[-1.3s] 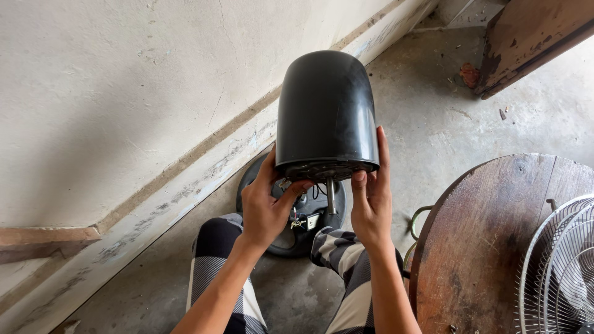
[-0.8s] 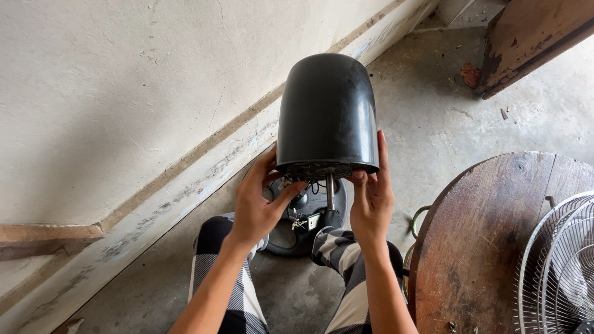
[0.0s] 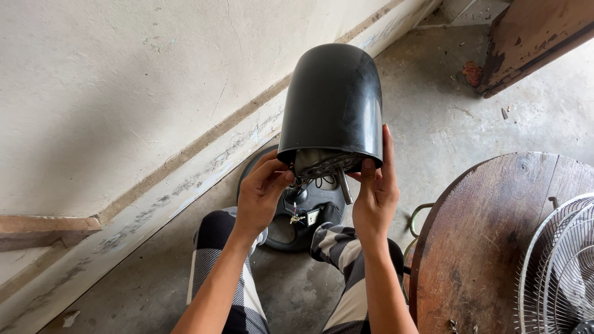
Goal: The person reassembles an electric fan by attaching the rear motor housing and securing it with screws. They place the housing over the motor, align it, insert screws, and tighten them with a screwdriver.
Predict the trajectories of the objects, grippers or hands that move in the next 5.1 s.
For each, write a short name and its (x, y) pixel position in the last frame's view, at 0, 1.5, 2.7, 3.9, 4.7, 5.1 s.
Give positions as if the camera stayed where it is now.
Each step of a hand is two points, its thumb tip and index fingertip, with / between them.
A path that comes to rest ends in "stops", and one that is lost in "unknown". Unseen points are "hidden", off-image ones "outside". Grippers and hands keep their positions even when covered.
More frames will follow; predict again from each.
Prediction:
left hand: (293, 174)/(296, 163) (291, 170)/(286, 161) (292, 171)/(279, 141) (308, 171)/(283, 131) (302, 160)/(287, 128) (299, 160)/(279, 113)
right hand: (365, 160)/(388, 130) (362, 168)/(387, 136) (353, 168)/(388, 135) (346, 170)/(392, 125) (351, 169)/(390, 135) (352, 167)/(386, 128)

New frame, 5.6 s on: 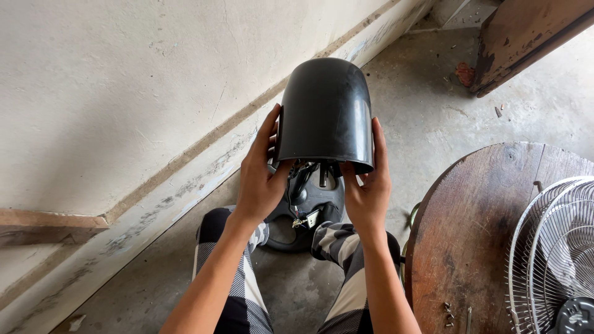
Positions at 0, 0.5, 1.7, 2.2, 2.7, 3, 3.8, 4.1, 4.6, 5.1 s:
black dome-shaped motor housing: (326, 112) (324, 113) (327, 121) (326, 117) (326, 108) (325, 105) (325, 107) (315, 127) stops
left hand: (295, 153)/(278, 108) (296, 146)/(297, 111) (311, 70)/(314, 81) (307, 61)/(312, 84) (301, 159)/(276, 90) (310, 147)/(289, 105) (305, 150)/(284, 101) (287, 173)/(264, 137) (377, 275)/(370, 251) outside
right hand: (341, 161)/(376, 122) (348, 151)/(368, 121) (360, 96)/(352, 69) (359, 82)/(350, 64) (397, 139)/(389, 101) (354, 151)/(377, 117) (356, 155)/(380, 122) (365, 171)/(394, 139) (450, 301)/(483, 276) outside

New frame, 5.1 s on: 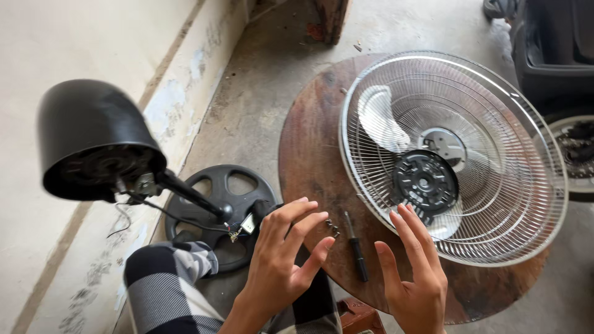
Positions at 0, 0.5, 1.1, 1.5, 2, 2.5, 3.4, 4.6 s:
round black perforated cover plate: (424, 184) (424, 184) (424, 184) (430, 197) (406, 193) (294, 236) (199, 286) (184, 280)
left hand: (330, 240)/(322, 215) (401, 240)/(398, 219) (420, 222)/(405, 191) (422, 207)/(406, 183) (393, 217)/(369, 168) (252, 258)/(247, 233) (142, 326)/(150, 307) (175, 321)/(172, 292)
right hand: (379, 244)/(395, 214) (433, 248)/(443, 227) (426, 247)/(443, 220) (434, 248)/(446, 224) (424, 239)/(439, 216) (330, 267)/(346, 225) (242, 300)/(248, 258) (197, 330)/(180, 321)

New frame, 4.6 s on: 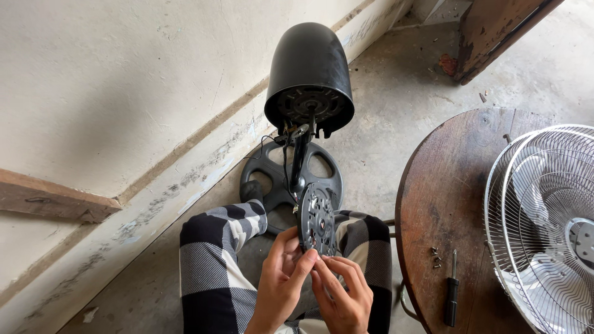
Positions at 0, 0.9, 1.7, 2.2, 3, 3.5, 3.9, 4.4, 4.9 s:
round black perforated cover plate: (318, 224) (316, 229) (315, 144) (315, 123) (314, 120) stops
left hand: (311, 253)/(308, 228) (289, 237)/(290, 224) (292, 155)/(270, 126) (294, 133)/(271, 105) (295, 126)/(264, 94) (316, 115)/(299, 73) (319, 111)/(314, 83) (321, 110)/(312, 82) (316, 111)/(306, 79)
right hand: (314, 270)/(316, 255) (341, 246)/(357, 221) (345, 161)/(358, 141) (342, 139)/(356, 121) (336, 134)/(360, 111) (336, 126)/(354, 107) (340, 123)/(354, 108) (339, 111)/(354, 86) (329, 127)/(354, 89)

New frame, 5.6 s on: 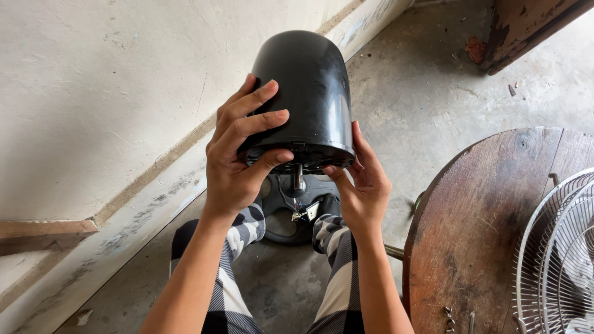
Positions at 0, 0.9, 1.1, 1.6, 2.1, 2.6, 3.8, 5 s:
left hand: (296, 159)/(285, 122) (276, 166)/(260, 110) (275, 172)/(258, 113) (270, 169)/(245, 124) (265, 163)/(246, 127) (273, 168)/(249, 114) (293, 165)/(263, 108) (261, 180)/(240, 137)
right hand: (325, 167)/(355, 127) (334, 158)/(363, 108) (334, 159)/(364, 112) (332, 166)/(339, 139) (334, 164)/(349, 137) (355, 159)/(373, 123) (346, 153)/(362, 117) (339, 184)/(364, 149)

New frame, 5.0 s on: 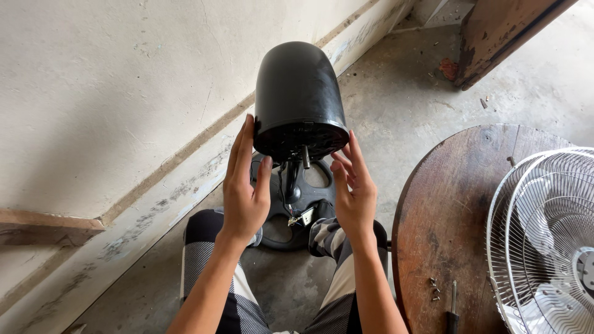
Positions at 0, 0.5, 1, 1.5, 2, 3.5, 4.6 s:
small metal screw: hidden hidden hidden hidden hidden (439, 304) (406, 311)
left hand: (268, 158)/(251, 122) (311, 220)/(312, 200) (417, 289)/(422, 276) (448, 323)/(449, 315) (441, 316)/(442, 306) (439, 310)/(440, 303) (407, 309)/(401, 305)
right hand: (334, 163)/(352, 132) (375, 221)/(377, 198) (460, 317)/(466, 297) outside/(476, 327) (450, 328)/(460, 317) (437, 316)/(443, 306) (409, 316)/(417, 309)

